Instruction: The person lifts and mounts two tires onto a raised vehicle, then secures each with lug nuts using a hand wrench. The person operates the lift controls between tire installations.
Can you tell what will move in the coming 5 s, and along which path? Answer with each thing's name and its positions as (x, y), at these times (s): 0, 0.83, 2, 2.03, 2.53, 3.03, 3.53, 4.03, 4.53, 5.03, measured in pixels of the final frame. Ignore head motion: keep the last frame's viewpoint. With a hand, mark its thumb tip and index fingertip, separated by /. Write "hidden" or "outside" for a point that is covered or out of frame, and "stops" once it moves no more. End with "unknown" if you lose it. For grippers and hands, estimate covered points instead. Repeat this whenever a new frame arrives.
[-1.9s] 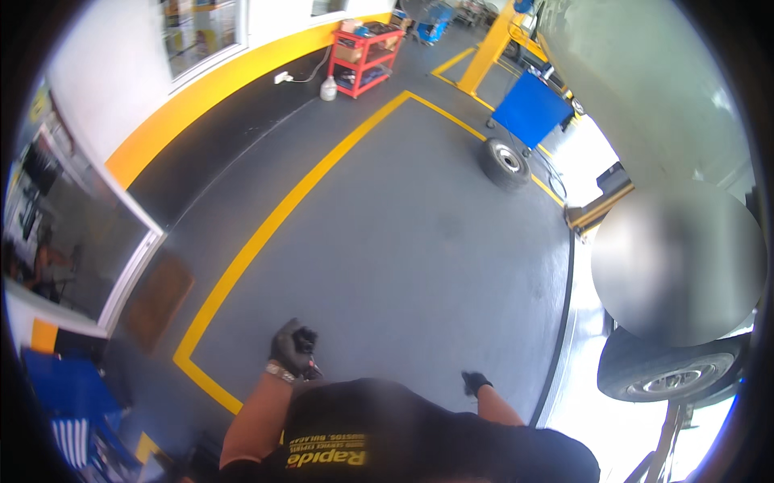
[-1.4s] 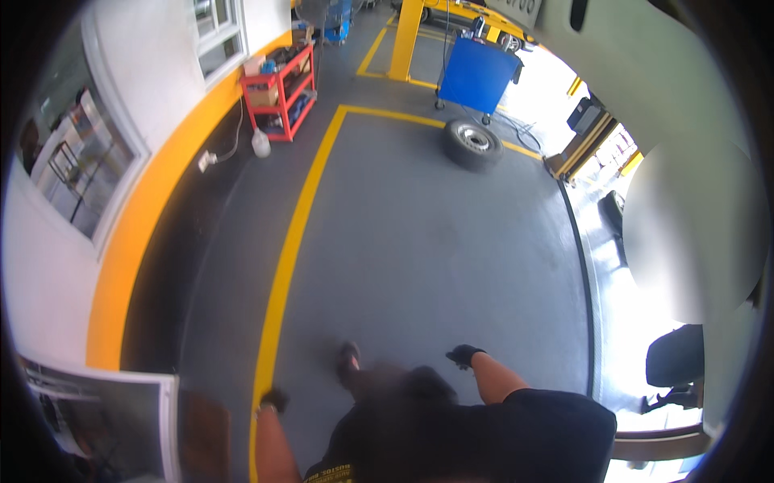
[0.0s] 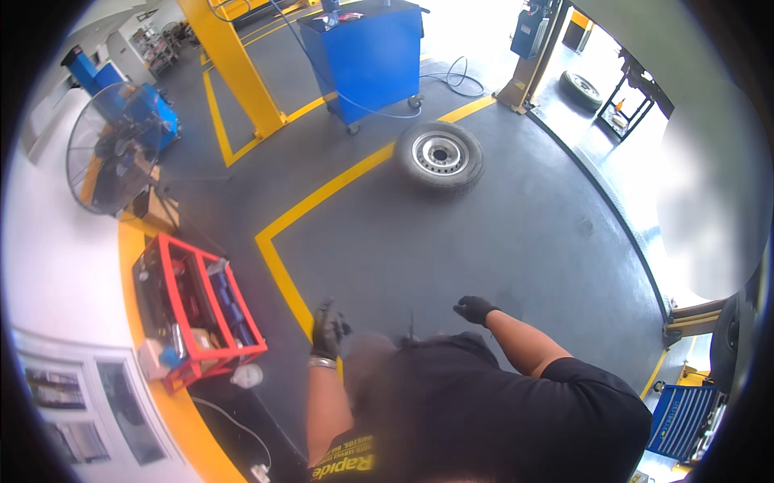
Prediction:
tire on silver steel rim: (439, 156) (439, 156) (447, 153) (446, 155) (451, 153) (447, 154) (450, 148) (447, 152) (445, 153) (462, 123)
black deep socket: (327, 307) hidden (446, 153) (444, 156) (449, 156) (421, 154) (428, 145) (425, 147) hidden hidden
left hand: (326, 305)/(334, 306) (344, 147)/(341, 149) (443, 154)/(442, 152) (443, 155)/(442, 154) (447, 156)/(448, 154) (423, 159)/(423, 154) (433, 150)/(429, 151) (429, 151)/(425, 153) (434, 154)/(432, 157) (429, 130)/(429, 131)
right hand: (456, 308)/(460, 305) (446, 216)/(451, 228) (421, 206)/(407, 210) (420, 206)/(407, 209) (439, 178)/(435, 185) (446, 177)/(447, 186) (454, 171)/(455, 179) (454, 172)/(451, 180) (452, 177)/(452, 178) (448, 168)/(450, 168)

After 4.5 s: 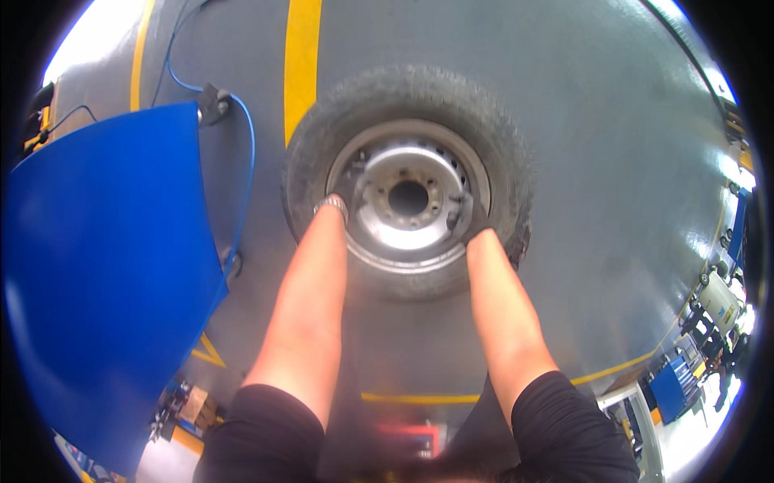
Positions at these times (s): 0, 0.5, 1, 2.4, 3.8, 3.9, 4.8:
tire on silver steel rim: (408, 190) (415, 161) (445, 114) (453, 149) hidden hidden hidden
left hand: (370, 175)/(367, 173) (354, 266)/(352, 258) (368, 178)/(364, 180) (385, 204)/(382, 190) unknown
right hand: (452, 194)/(453, 196) (472, 274)/(477, 273) (478, 186)/(485, 178) (489, 209)/(498, 190) unknown

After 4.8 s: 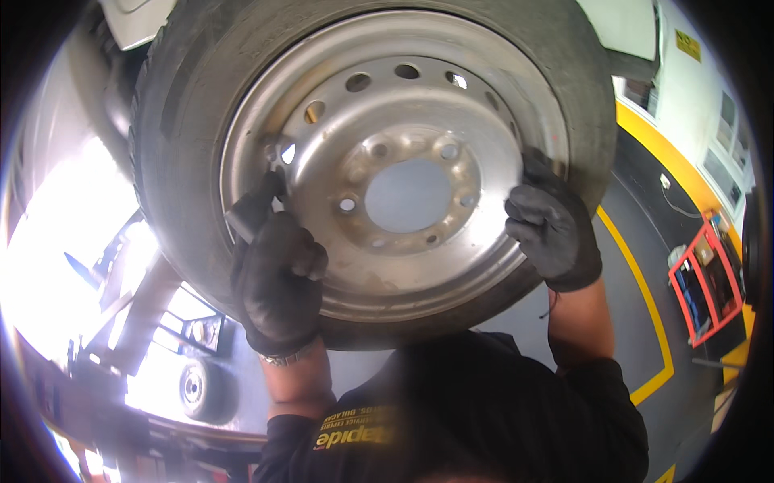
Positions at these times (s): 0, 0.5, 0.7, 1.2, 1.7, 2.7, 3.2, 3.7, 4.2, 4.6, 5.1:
tire on silver steel rim: (393, 175) (394, 135) (406, 139) (365, 104) (357, 114) (339, 143) (357, 169) (367, 155) (376, 151) stops
black deep socket: (248, 214) (263, 154) (273, 153) (273, 149) (277, 160) (282, 194) (287, 194) (293, 194) (298, 193) (297, 193) (299, 199)
left hand: (279, 216)/(268, 175) (288, 162)/(272, 135) (291, 161)/(276, 135) (289, 147)/(287, 122) (286, 160)/(290, 138) (296, 192)/(288, 171) (302, 190)/(292, 172) (305, 200)/(300, 183) (320, 195)/(294, 171) (316, 199)/(295, 173) (321, 207)/(321, 195)
right hand: (530, 184)/(522, 162) (499, 141)/(507, 135) (501, 144)/(494, 120) (489, 141)/(485, 126) (476, 141)/(470, 125) (462, 124)/(455, 112) (462, 120)/(452, 104) (516, 175)/(500, 135) (457, 202)/(446, 197) (482, 209)/(470, 205) (509, 199)/(496, 194)

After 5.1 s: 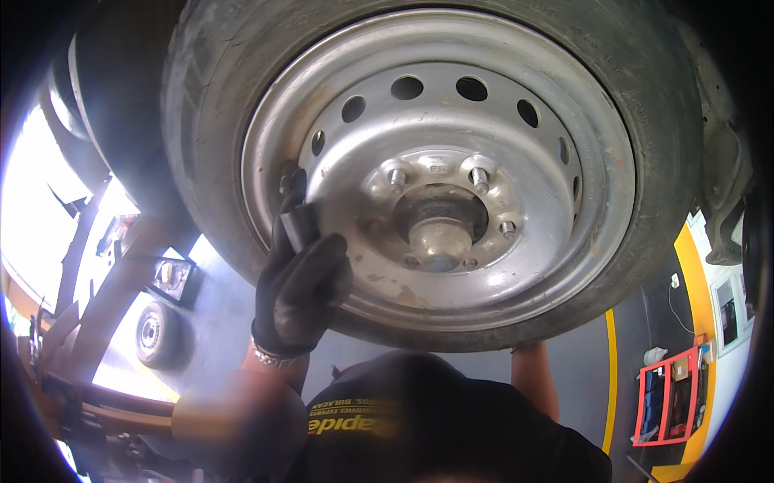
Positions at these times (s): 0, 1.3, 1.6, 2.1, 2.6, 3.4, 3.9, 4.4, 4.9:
tire on silver steel rim: (438, 193) (421, 203) stops
black deep socket: (300, 227) (309, 415) (309, 416) (324, 417) (303, 411) (295, 413) (283, 425) (354, 436) (430, 403)
handful of chrome lug nuts: hidden hidden hidden hidden hidden hidden hidden (293, 419) (390, 406)
chrome lug nut: hidden hidden hidden hidden hidden hidden hidden (308, 421) (404, 399)
left hand: (328, 251)/(334, 229) (150, 414)/(138, 397) (35, 326)/(28, 316) (40, 344)/(37, 341) (42, 341)/(38, 328) (45, 344)/(39, 334) (39, 310)/(40, 297) (318, 439)/(328, 414) (410, 389)/(416, 373)
right hand: (546, 274)/(532, 258) (304, 391)/(302, 398) (303, 398)/(303, 400) (319, 398)/(320, 402) (299, 394)/(300, 398) (287, 396)/(290, 399) (275, 412)/(275, 401) (341, 447)/(342, 418) (426, 415)/(447, 390)

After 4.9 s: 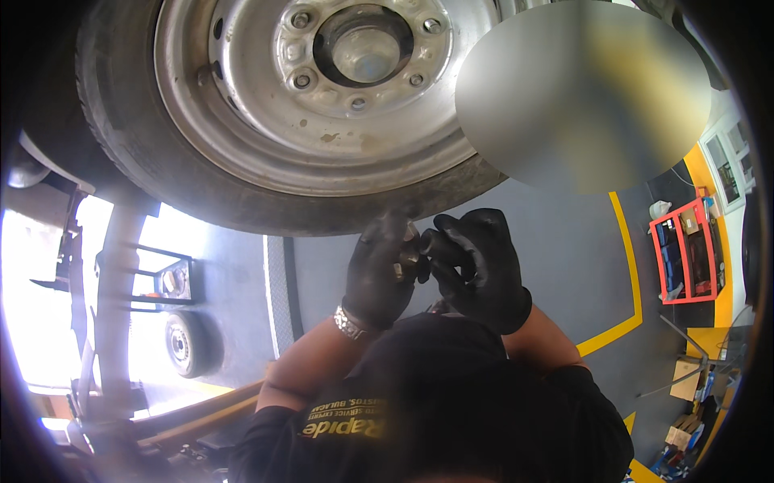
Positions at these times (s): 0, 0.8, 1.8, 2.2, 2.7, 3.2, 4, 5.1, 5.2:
black deep socket: (438, 245) (443, 228) (454, 126) (403, 7) (411, 4) (414, 7) (452, 15) (406, 1) (424, 3)
handful of chrome lug nuts: (400, 269) hidden (439, 199) (437, 95) (449, 80) (462, 82) (483, 99) (387, 283) (381, 276)
chrome lug nut: (411, 257) (427, 206) (433, 113) (404, 56) outside outside outside outside outside
left hand: (413, 242)/(412, 224) (436, 211)/(434, 196) (444, 153)/(479, 129) (381, 18)/(452, 2) (410, 22)/(449, 3) (421, 14)/(467, 2) (438, 17)/(488, 12) (403, 251)/(429, 264) (394, 238)/(423, 253)
right hand: (441, 264)/(448, 219) (437, 258)/(467, 214) (459, 176)/(487, 125) (442, 58)/(442, 6) (450, 47)/(444, 1) (466, 49)/outside (484, 58)/outside (409, 21)/outside (433, 7)/outside

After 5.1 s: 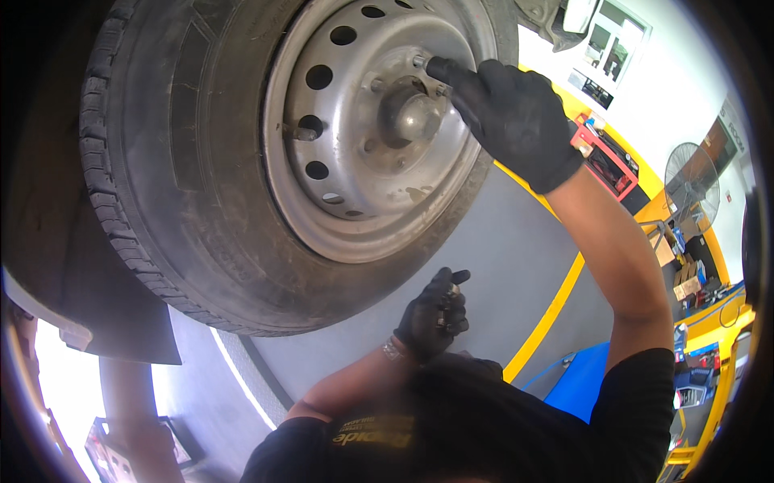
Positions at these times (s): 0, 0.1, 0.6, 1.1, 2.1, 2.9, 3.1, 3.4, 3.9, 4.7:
black deep socket: (450, 72) (448, 73) (485, 273) (506, 257) (422, 192) (422, 187) (424, 186) (422, 182) (419, 179) (421, 167)
handful of chrome lug nuts: (445, 309) (439, 306) (436, 287) (473, 279) (429, 236) (420, 237) (423, 238) (423, 237) (423, 232) (425, 227)
chrome lug nut: (453, 290) (446, 286) (445, 255) (484, 253) (404, 178) (398, 168) (401, 167) (398, 167) (396, 164) (402, 153)
left hand: (449, 274)/(465, 277) (438, 268)/(457, 270) (434, 251)/(456, 247) (483, 245)/(489, 241) (426, 204)/(438, 202) (403, 201)/(435, 182) (408, 200)/(436, 182) (403, 201)/(439, 180) (407, 189)/(446, 183) (388, 187)/(446, 199)
right hand: (457, 87)/(449, 58) (464, 76)/(453, 64) (498, 283)/(503, 251) (513, 275)/(512, 247) (441, 224)/(446, 191) (439, 223)/(449, 187) (442, 222)/(452, 187) (441, 212)/(454, 185) (438, 209)/(450, 174) (424, 176)/(423, 161)

